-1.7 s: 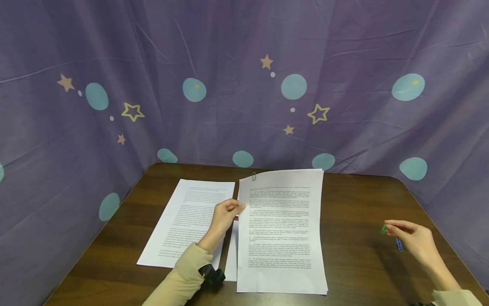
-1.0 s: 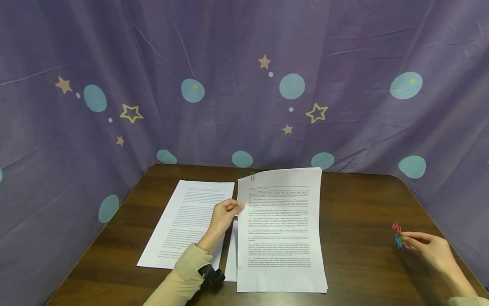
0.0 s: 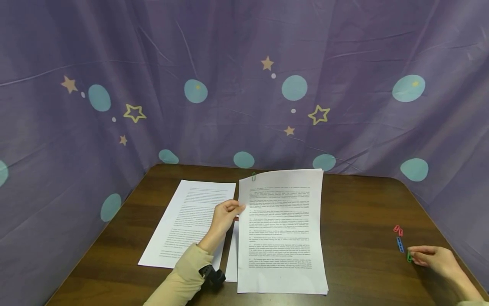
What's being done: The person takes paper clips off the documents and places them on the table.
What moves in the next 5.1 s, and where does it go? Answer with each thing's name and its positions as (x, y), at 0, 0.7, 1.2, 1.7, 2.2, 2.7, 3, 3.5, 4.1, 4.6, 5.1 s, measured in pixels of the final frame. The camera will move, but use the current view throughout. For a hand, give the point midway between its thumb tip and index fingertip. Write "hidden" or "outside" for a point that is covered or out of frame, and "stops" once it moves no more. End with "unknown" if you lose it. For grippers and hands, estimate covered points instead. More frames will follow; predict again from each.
green paper clip: (254, 177) (253, 178) (254, 178) (255, 178) (257, 178) (259, 178) (260, 180) (261, 181) (271, 174) (287, 179) (308, 186)
right hand: (406, 254) (385, 235) (346, 210) (309, 195) (279, 184) (262, 177) (258, 177) (257, 178) (266, 171) (282, 175) (304, 182)

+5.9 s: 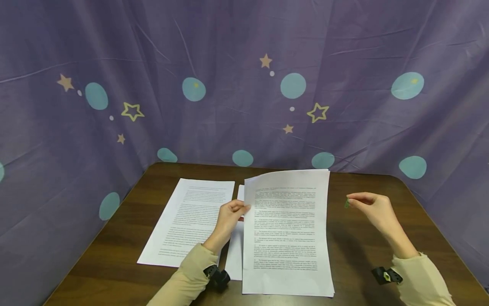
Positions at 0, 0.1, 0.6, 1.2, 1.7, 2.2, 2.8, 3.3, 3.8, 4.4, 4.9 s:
green paper clip: (346, 204) (350, 206) (371, 218) (394, 232) (403, 240) (403, 242) hidden hidden (402, 244) stops
stack of printed white pages: (286, 231) (286, 231) (286, 231) (286, 231) (286, 232) (286, 232) (286, 231) (286, 232) (291, 232) (314, 230) (338, 230)
left hand: (243, 207) (243, 207) (243, 206) (244, 207) (243, 207) (243, 207) (244, 207) (244, 207) (249, 206) (269, 205) (290, 205)
right hand: (342, 198) (345, 200) (367, 212) (389, 225) (401, 237) (399, 241) (376, 224) (344, 217) (328, 221) (347, 221) (371, 219)

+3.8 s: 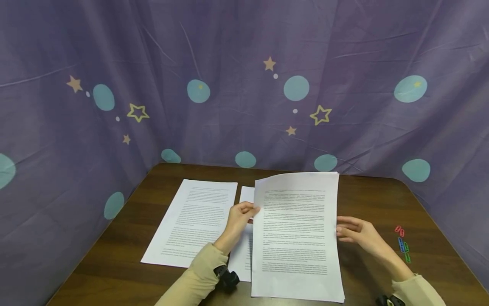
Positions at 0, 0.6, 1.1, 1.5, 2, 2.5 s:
stack of printed white pages: (295, 235) (318, 233) (342, 233) (351, 234) (352, 234) hidden
left hand: (253, 208) (273, 207) (294, 207) (304, 208) (305, 209) unknown
right hand: (332, 224) (351, 224) (375, 222) (382, 223) (380, 227) unknown

